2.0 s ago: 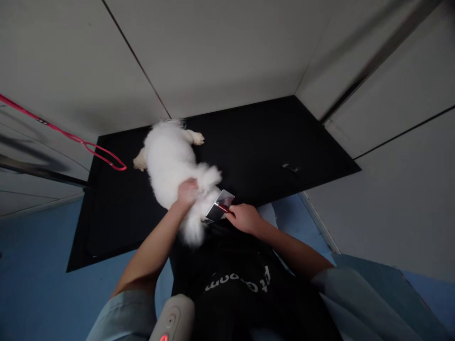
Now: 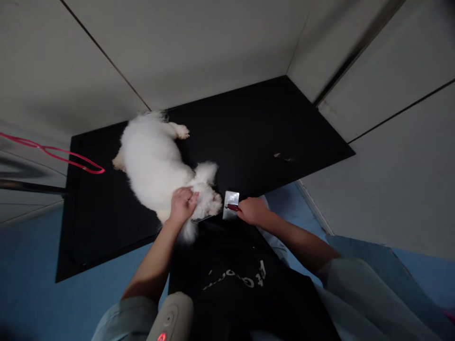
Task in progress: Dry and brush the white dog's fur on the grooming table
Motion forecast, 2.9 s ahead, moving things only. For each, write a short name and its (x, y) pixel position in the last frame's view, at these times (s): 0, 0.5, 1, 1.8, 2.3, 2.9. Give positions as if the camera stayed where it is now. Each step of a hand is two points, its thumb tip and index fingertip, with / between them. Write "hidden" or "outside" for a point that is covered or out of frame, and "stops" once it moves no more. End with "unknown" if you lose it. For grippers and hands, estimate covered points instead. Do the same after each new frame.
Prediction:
slicker brush with red handle: (232, 207) (216, 199) (224, 204) (222, 219) (207, 202) (229, 220)
left hand: (197, 194)/(191, 203) (200, 190)/(193, 199) (200, 191)/(192, 201) (201, 189)/(194, 198) (208, 181)/(201, 190) (211, 169)/(203, 178)
right hand: (233, 209)/(238, 211) (227, 206)/(231, 208) (231, 207)/(235, 208) (220, 219)/(227, 222) (215, 220)/(222, 222) (232, 230)/(238, 233)

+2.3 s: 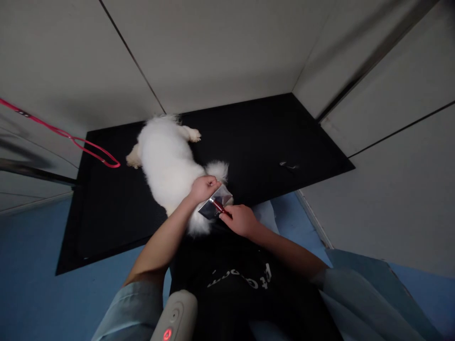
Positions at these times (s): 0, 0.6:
slicker brush with red handle: (218, 204) (237, 222)
left hand: (220, 184)/(212, 191) (223, 172)/(215, 180)
right hand: (225, 221)/(230, 224) (240, 232)/(244, 236)

